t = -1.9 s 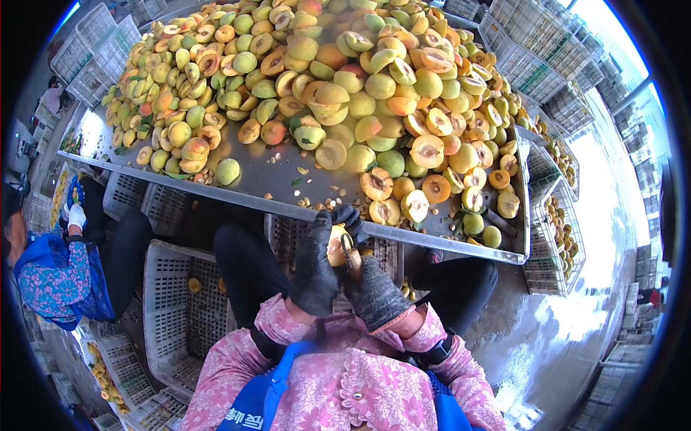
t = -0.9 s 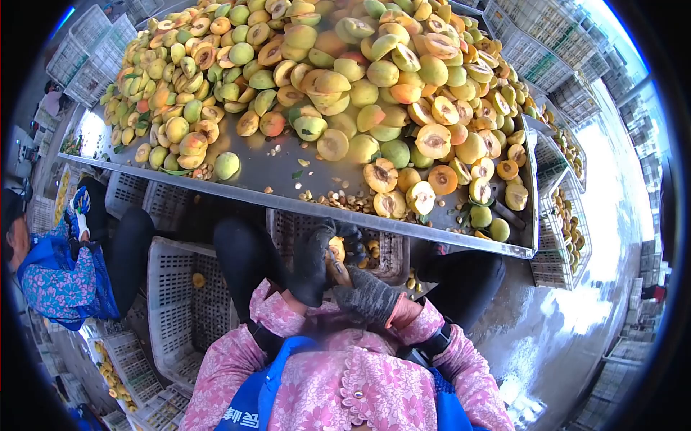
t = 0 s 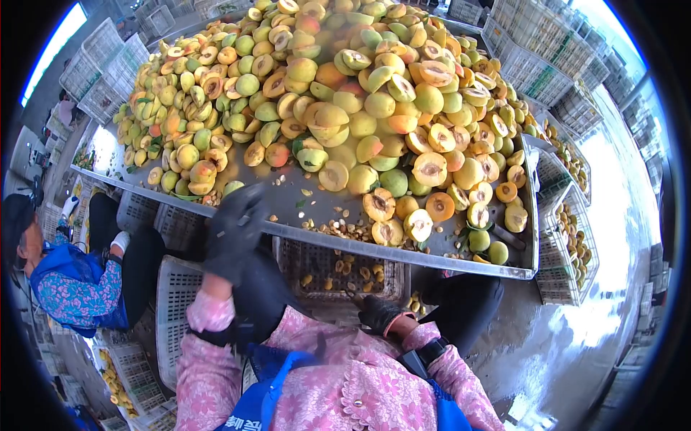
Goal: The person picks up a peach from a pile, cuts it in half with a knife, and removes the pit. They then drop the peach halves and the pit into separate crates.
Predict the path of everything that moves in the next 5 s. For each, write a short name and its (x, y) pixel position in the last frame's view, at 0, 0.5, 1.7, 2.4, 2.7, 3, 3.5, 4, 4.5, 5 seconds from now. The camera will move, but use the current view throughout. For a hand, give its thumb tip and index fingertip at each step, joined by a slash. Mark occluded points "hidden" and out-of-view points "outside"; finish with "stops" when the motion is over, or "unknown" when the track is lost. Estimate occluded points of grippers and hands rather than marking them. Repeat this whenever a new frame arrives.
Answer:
wooden-handled pitting knife: (356, 300) (374, 293) (357, 289) (346, 289) (341, 288) (335, 291) (335, 292) (351, 295) (363, 295) (368, 280)
yellow peach half: (334, 176) (327, 191) (342, 271) (341, 271) (339, 270) (340, 269) (342, 270) (270, 268) (252, 290) (237, 307)
yellow-green peach half: (312, 157) (312, 157) (312, 157) (312, 157) (312, 157) (312, 157) (312, 157) (312, 157) (312, 157) (313, 191)
left hand: (264, 209)/(262, 194) (327, 190)/(332, 176) (335, 266)/(351, 252) (340, 276)/(341, 263) (338, 269)/(339, 258) (332, 268)/(332, 257) (326, 263)/(337, 257) (261, 262)/(264, 246) (257, 184)/(254, 181) (338, 196)/(324, 176)
right hand: (362, 316)/(357, 303) (371, 311)/(373, 302) (351, 313)/(351, 301) (342, 312)/(343, 305) (338, 308)/(339, 302) (329, 309)/(325, 308) (331, 310)/(330, 314) (345, 316)/(345, 316) (364, 310)/(366, 300) (367, 303)/(367, 287)

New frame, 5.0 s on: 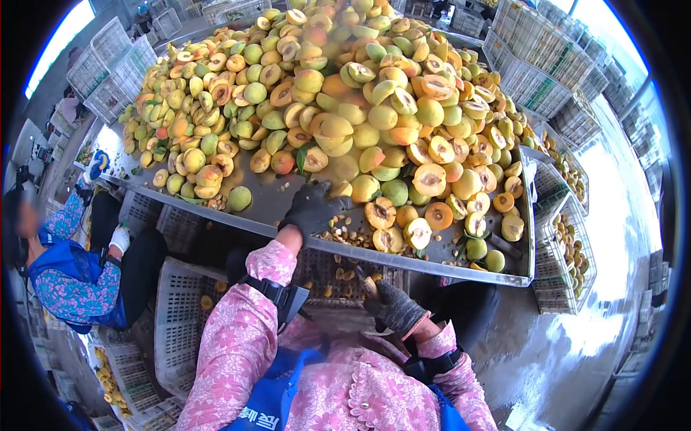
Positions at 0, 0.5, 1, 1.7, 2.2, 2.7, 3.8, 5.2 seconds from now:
wooden-handled pitting knife: (368, 284) (382, 282) (384, 244) (357, 275) (352, 276) (342, 288) (350, 288) (366, 272)
yellow peach half: (238, 309) (223, 325) stops
yellow-green peach half: (317, 198) (359, 218) (350, 264) (338, 266) (341, 266) (338, 271) (220, 279) hidden
left hand: (341, 204)/(328, 184) (367, 203)/(352, 196) (354, 257)/(366, 236) (336, 251)/(345, 235) (327, 245)/(347, 238) (341, 260)/(347, 250) (211, 260)/(221, 254) (361, 264)/(366, 234)
right hand: (367, 307)/(367, 292) (373, 302)/(373, 290) (367, 272)/(372, 251) (353, 299)/(354, 284) (351, 300)/(339, 279) (337, 304)/(333, 294) (360, 311)/(352, 301) (361, 290)/(361, 279)

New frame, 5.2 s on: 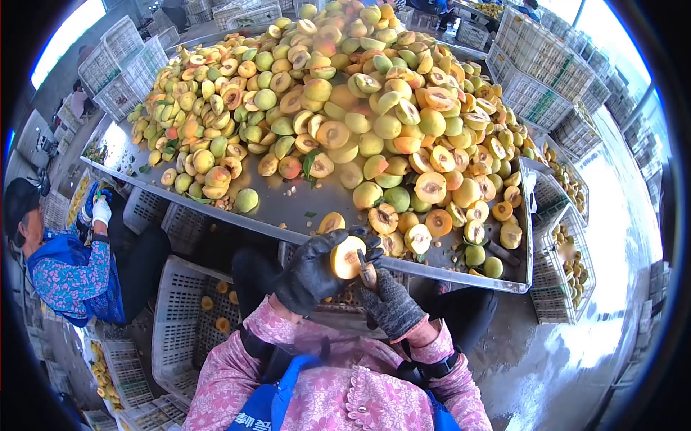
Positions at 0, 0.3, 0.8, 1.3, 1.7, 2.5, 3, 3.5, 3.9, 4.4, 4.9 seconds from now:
wooden-handled pitting knife: (367, 272) (363, 275) (354, 279) (350, 288) (349, 287) (370, 304) (380, 300) (371, 279) (369, 283) (357, 289) (356, 285)
yellow-orange peach half: (348, 258) (348, 266) (347, 271) (344, 275) (344, 275) hidden hidden hidden hidden hidden hidden
orange peach half: (331, 224) (331, 224) (331, 224) (331, 224) (331, 224) (331, 224) (344, 224) (348, 262) (349, 276) (345, 282) (345, 280)
left hand: (363, 261)/(369, 233) (351, 249)/(367, 237) (355, 264)/(354, 248) (347, 268)/(348, 254) (345, 267)/(351, 258) (243, 256)/(241, 243) (344, 233)/(356, 216) (357, 260)/(363, 239) (355, 265)/(364, 250) (338, 259)/(359, 256) (346, 267)/(355, 251)
right hand: (362, 289)/(363, 279) (354, 296)/(355, 266) (352, 307)/(349, 266) (349, 307)/(346, 298) (350, 305)/(337, 300) (367, 318)/(372, 312) (376, 315)/(379, 310) (363, 302)/(364, 289) (361, 306)/(363, 293) (352, 313)/(349, 287) (349, 306)/(347, 270)

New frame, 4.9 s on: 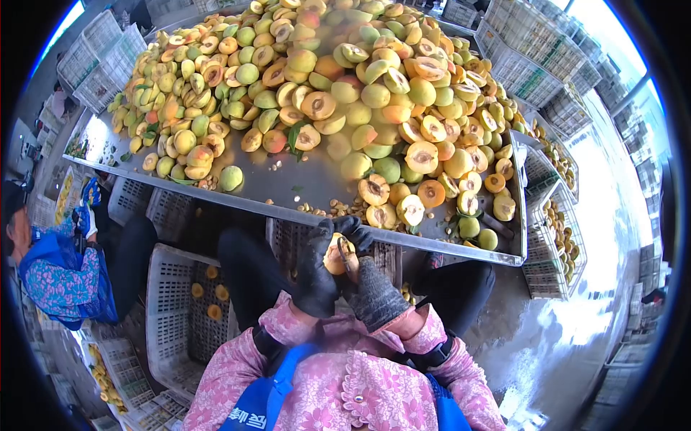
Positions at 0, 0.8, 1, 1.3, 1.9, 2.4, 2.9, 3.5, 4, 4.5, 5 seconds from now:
wooden-handled pitting knife: (350, 260) (342, 274) (341, 274) (335, 274) (350, 281) (357, 284) (375, 272) (364, 262) (354, 260) (343, 269) (336, 269)
orange peach half: (338, 254) (334, 262) (334, 263) (335, 258) (206, 252) hidden hidden hidden hidden hidden hidden
orange peach half with dark pit: (374, 190) (374, 190) (374, 190) (374, 190) (374, 190) (380, 187) (336, 189) (335, 247) (341, 250) (334, 255) (331, 257)
round yellow-green peach piece: (355, 166) (355, 166) (355, 166) (355, 166) (355, 166) (352, 170) (349, 174) (342, 175) stops
left hand: (339, 240)/(347, 224) (343, 262)/(354, 244) (344, 259)/(353, 241) (328, 252)/(335, 244) (197, 234)/(209, 228) (387, 183)/(404, 177) (350, 183)/(356, 168) (356, 255)/(358, 240) (355, 252)/(354, 238) (344, 259)/(343, 239) (336, 252)/(342, 235)
right hand: (344, 283)/(340, 245) (340, 295)/(337, 281) (337, 295)/(333, 282) (332, 298)/(327, 296) (355, 298)/(349, 290) (362, 298)/(352, 283) (371, 290)/(372, 278) (357, 285)/(355, 267) (352, 288)/(347, 249) (344, 289)/(340, 269) (337, 289)/(338, 277)

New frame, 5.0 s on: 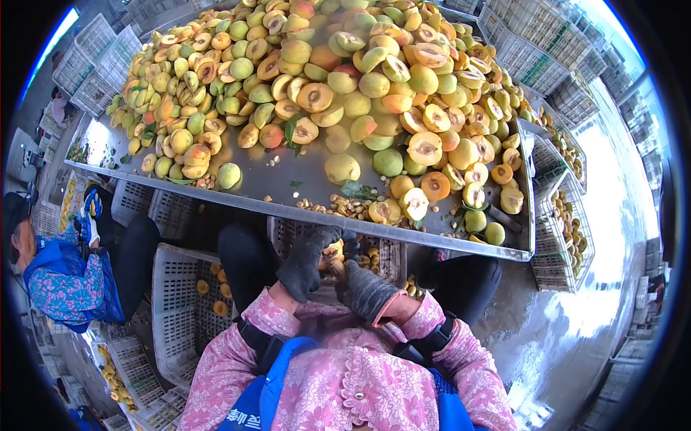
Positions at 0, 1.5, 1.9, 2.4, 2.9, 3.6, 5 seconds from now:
wooden-handled pitting knife: (337, 267) (354, 285) (365, 281) (376, 282) (378, 267) (349, 268) (335, 268)
yellow peach half: (384, 211) (384, 211) (384, 211) (389, 209) (340, 225) (321, 249) (331, 251)
left hand: (336, 251)/(341, 233) (204, 253)/(207, 252) (375, 198)/(370, 177) (398, 214)/(393, 200) (356, 234)/(363, 203) (318, 231)/(335, 219) (328, 251)/(328, 230)
right hand: (337, 288)/(338, 276) (361, 293)/(353, 282) (374, 294)/(363, 280) (380, 297)/(374, 282) (379, 289)/(369, 283) (343, 288)/(344, 276) (337, 286)/(332, 283)

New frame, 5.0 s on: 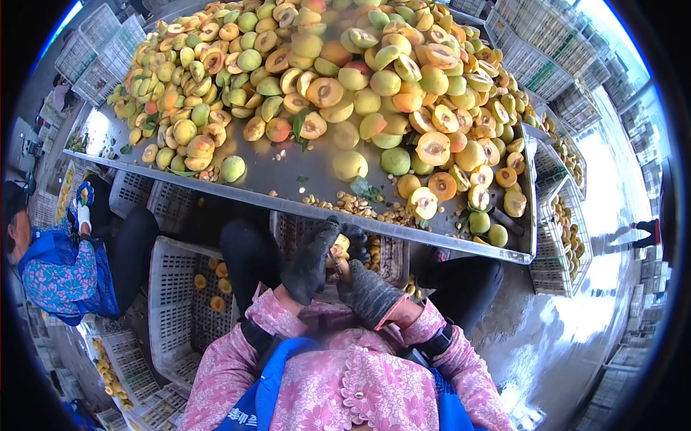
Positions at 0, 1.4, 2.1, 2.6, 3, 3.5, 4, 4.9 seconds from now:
wooden-handled pitting knife: (342, 266) hidden hidden (381, 263) (377, 262) (375, 260) (361, 258) (349, 272)
pale yellow peach half: (422, 203) (422, 203) (403, 200) (355, 239) (353, 246) (360, 250) (358, 249) (345, 263)
left hand: (335, 248)/(335, 227) (318, 182)/(320, 170) (415, 206)/(418, 188) (344, 217)/(359, 223) (366, 252)/(370, 227) (368, 252)/(372, 230) (359, 247)/(364, 229) (350, 263)/(359, 243)
right hand: (343, 284)/(338, 281) (371, 287)/(367, 280) (376, 290)/(375, 276) (382, 292)/(384, 275) (372, 287)/(376, 270) (372, 283)/(372, 259) (352, 263)/(345, 255) (351, 296)/(348, 292)

